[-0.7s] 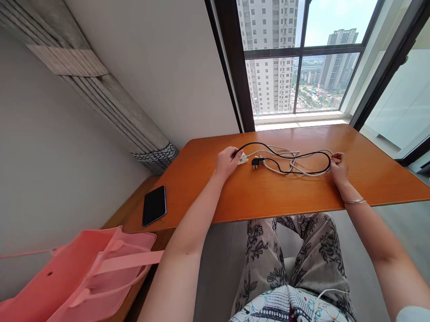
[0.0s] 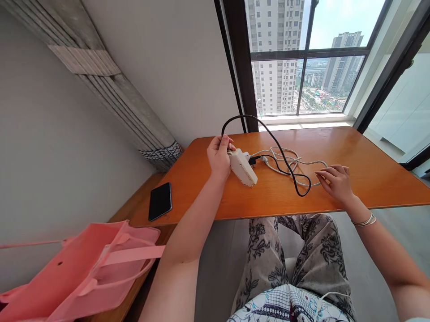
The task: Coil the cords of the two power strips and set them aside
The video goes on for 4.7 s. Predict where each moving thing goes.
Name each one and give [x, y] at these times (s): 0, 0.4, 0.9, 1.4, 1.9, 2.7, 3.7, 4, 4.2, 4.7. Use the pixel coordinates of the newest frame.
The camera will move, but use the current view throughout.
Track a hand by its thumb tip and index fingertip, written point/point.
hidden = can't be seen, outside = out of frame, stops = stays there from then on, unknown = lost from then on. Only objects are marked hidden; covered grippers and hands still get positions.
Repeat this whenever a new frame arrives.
cream power strip with black cord: [243, 168] [246, 173] [245, 177] [246, 181] [248, 183] stops
left hand: [227, 131]/[229, 144] [228, 138]/[231, 150] [229, 143]/[231, 155] [232, 150]/[233, 161] [236, 152]/[237, 162] [239, 152]/[240, 162] [238, 153]/[239, 162] [236, 156]/[236, 165] [240, 158]/[240, 167] [246, 153]/[246, 159]
right hand: [318, 175]/[315, 174] [304, 177]/[309, 179] [296, 173]/[297, 174] [291, 167]/[288, 167] [292, 167]/[290, 168] [338, 129]/[336, 126] [381, 153]/[384, 150] unknown

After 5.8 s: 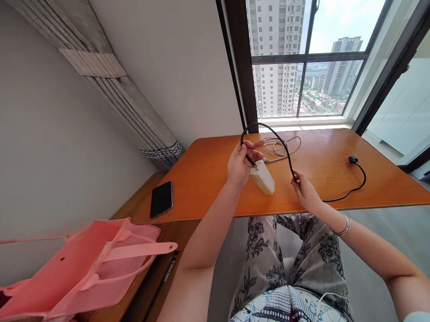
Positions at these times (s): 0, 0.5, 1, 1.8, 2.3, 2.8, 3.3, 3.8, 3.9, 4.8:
cream power strip with black cord: [263, 178] [267, 182] [271, 187] [270, 187] [271, 188] [271, 188] [271, 188] stops
left hand: [246, 139]/[249, 148] [265, 149]/[267, 153] [281, 155]/[281, 159] [269, 153]/[263, 167] [269, 146]/[264, 169] [268, 152]/[265, 168] [264, 145]/[262, 164] [262, 149]/[262, 165] [261, 149]/[261, 164] [267, 156]/[268, 168]
right hand: [292, 183]/[288, 167] [287, 189]/[280, 181] [280, 189]/[276, 185] [296, 155]/[296, 151] [288, 138]/[282, 138] [288, 142]/[282, 150] [282, 157]/[276, 155] [282, 181]/[277, 164] [284, 185]/[279, 169] [282, 186]/[279, 184]

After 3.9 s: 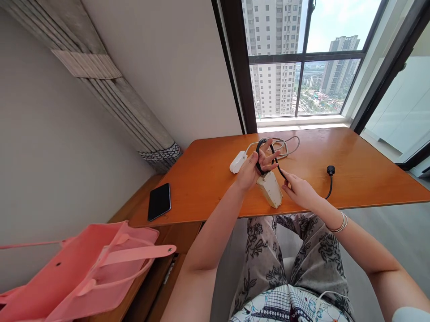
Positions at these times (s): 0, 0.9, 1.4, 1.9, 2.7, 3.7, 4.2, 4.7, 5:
cream power strip with black cord: [270, 190] [271, 192] [273, 193] [271, 192] [271, 193] [275, 197] [269, 188] hidden hidden
left hand: [259, 150]/[260, 165] [265, 156]/[267, 168] [270, 157]/[270, 170] [268, 156]/[267, 169] [265, 160]/[263, 175] [238, 136]/[247, 162] [252, 148]/[255, 166] [286, 189]/[282, 189] [300, 205]/[288, 200]
right hand: [284, 185]/[278, 169] [281, 187]/[278, 184] [272, 177]/[274, 175] [277, 175]/[282, 168] [284, 146]/[273, 142] [278, 166]/[271, 164] [282, 184]/[280, 160] [291, 172]/[272, 171] [301, 167]/[273, 180]

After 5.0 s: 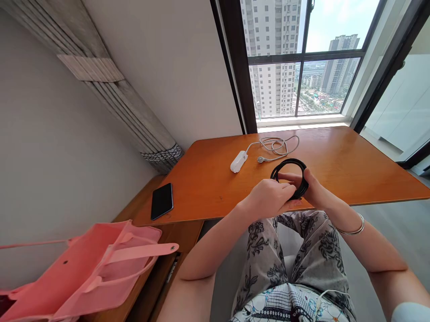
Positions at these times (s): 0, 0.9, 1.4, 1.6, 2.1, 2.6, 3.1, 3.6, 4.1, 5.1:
cream power strip with black cord: hidden [271, 193] [266, 194] [266, 191] [263, 181] [285, 186] [280, 182] [276, 177] [267, 173] [264, 174]
left hand: [299, 202]/[287, 198] [271, 177]/[271, 173] [267, 199]/[254, 192] [267, 196]/[252, 191] [263, 200]/[264, 184] [275, 204]/[286, 181] [275, 197]/[281, 181] [275, 190]/[278, 176] [272, 185]/[268, 175] [275, 184]/[265, 177]
right hand: [300, 165]/[273, 178] [294, 181]/[280, 179] [298, 192]/[287, 189] [298, 194]/[286, 190] [291, 203]/[279, 202] [288, 207]/[281, 205] [287, 198]/[280, 195] [290, 187]/[284, 186] [292, 194]/[284, 193] [287, 193]/[287, 192]

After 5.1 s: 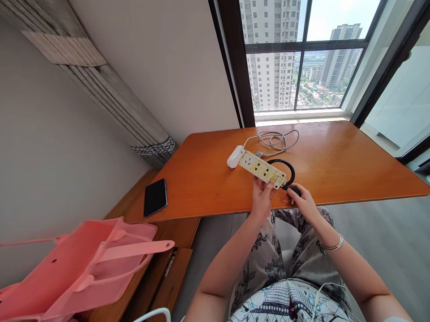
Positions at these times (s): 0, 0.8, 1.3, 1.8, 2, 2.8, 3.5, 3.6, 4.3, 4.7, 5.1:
cream power strip with black cord: [262, 170] [265, 173] [260, 174] [260, 176] [261, 176] [282, 184] [294, 193] [295, 193] [307, 193] [324, 161] [330, 146]
left hand: [273, 180]/[263, 173] [275, 183]/[267, 175] [271, 182]/[262, 175] [271, 183]/[261, 174] [275, 183]/[263, 175] [280, 195]/[278, 181] [293, 214]/[287, 185] [291, 219]/[291, 186] [293, 184]/[292, 185] [287, 184]/[287, 179] [288, 190]/[290, 186]
right hand: [286, 190]/[286, 189] [287, 209]/[283, 193] [289, 200]/[284, 193] [289, 189]/[292, 184] [291, 189]/[294, 182] [301, 184]/[304, 177] [308, 177]/[306, 173] [309, 177]/[307, 175] [304, 171]/[304, 166] [318, 145]/[321, 146] [322, 136]/[325, 132]

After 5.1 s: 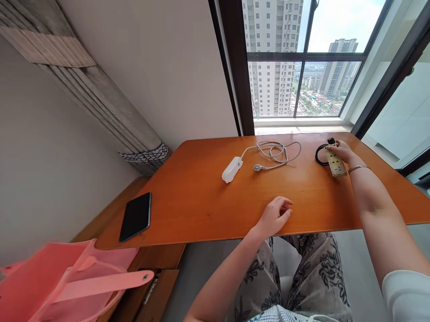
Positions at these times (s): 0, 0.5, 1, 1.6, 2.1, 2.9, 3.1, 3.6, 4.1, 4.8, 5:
white power strip with grey cord: [232, 169] [232, 169] [232, 169] [232, 169] [232, 169] [232, 169] [232, 169] [232, 169] [239, 162] [274, 182] [278, 188]
left hand: [290, 210]/[292, 206] [291, 214]/[294, 211] [291, 212]/[294, 210] [291, 211]/[294, 210] [291, 211]/[294, 210] [291, 211]/[294, 209] [292, 211]/[294, 209] [245, 163]/[243, 154] [240, 166]/[237, 160] [271, 190]/[274, 178] [277, 197]/[280, 178]
right hand: [326, 148]/[329, 144] [324, 148]/[327, 143] [322, 148]/[330, 144] [323, 165]/[321, 158] [322, 157]/[318, 157] [297, 167]/[295, 162] [282, 170]/[280, 160] [281, 170]/[283, 171] [287, 166]/[285, 161] [300, 153]/[294, 149] [293, 153]/[288, 146]

